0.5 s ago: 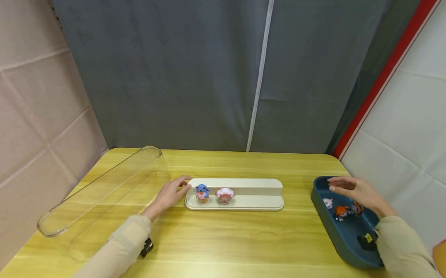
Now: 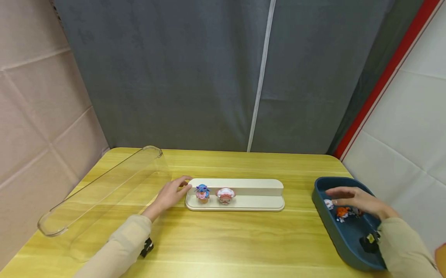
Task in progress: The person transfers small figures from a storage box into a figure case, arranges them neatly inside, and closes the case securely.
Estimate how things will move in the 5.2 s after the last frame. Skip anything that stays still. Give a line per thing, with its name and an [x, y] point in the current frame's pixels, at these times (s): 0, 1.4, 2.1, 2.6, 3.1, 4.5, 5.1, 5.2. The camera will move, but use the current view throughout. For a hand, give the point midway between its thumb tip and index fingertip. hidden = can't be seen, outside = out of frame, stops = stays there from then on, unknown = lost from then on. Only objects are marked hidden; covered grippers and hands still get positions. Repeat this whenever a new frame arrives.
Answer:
small figure with white hat and dark blue outfit: [329, 204] [329, 203] [329, 201] [330, 198] [332, 194] [321, 188] [305, 191] [304, 192]
right hand: [333, 198] [330, 205] [331, 202] [332, 197] [334, 193] [322, 186] [306, 190] [304, 191]

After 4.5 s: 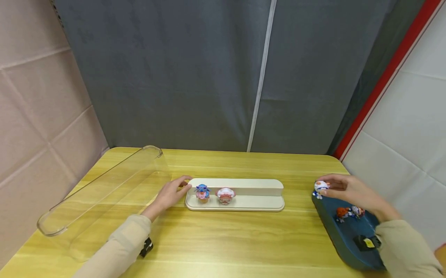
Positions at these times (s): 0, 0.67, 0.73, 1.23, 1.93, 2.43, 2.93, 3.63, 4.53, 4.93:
small figure with white hat and dark blue outfit: [321, 188] [305, 192] [304, 192] [294, 197] [281, 199] [270, 197] [261, 195] [251, 196] [246, 197] [246, 197]
right hand: [322, 186] [306, 190] [304, 191] [294, 196] [280, 198] [269, 197] [260, 195] [249, 196] [244, 198] [243, 199]

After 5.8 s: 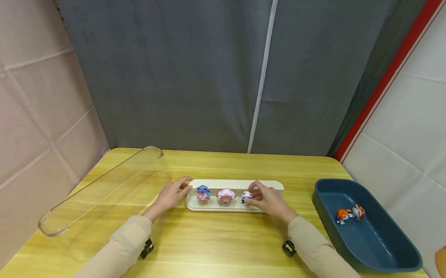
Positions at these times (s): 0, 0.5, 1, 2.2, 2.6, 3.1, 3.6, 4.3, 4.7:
right hand: [248, 198] [257, 194] [268, 194] [313, 184] [333, 184] [344, 188] [346, 203] [343, 214] [344, 215]

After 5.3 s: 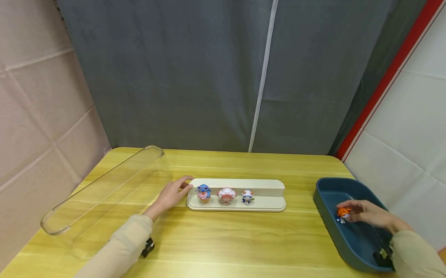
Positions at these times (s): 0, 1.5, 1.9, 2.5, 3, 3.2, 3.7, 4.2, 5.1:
small figure with bright orange head: [344, 214] [333, 195] [324, 192] [307, 191] [293, 196] [289, 198] [274, 200] [267, 200] [264, 197]
right hand: [345, 215] [334, 194] [325, 190] [307, 190] [293, 196] [287, 198] [273, 201] [265, 199] [261, 198]

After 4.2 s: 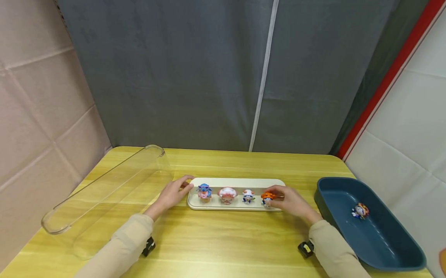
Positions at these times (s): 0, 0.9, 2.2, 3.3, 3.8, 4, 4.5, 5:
right hand: [266, 199] [262, 198] [278, 191] [315, 182] [336, 182] [343, 182] [353, 187] [359, 196]

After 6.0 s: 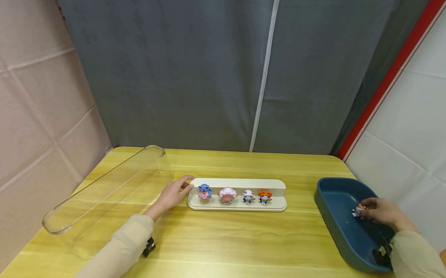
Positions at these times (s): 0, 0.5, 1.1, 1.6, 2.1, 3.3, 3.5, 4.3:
small figure with red, yellow and white headpiece: [360, 211] [360, 210] [358, 205] [352, 197] [346, 189] [312, 186] [306, 188] [288, 193]
right hand: [363, 210] [364, 211] [360, 206] [352, 198] [346, 189] [313, 185] [307, 187] [289, 193]

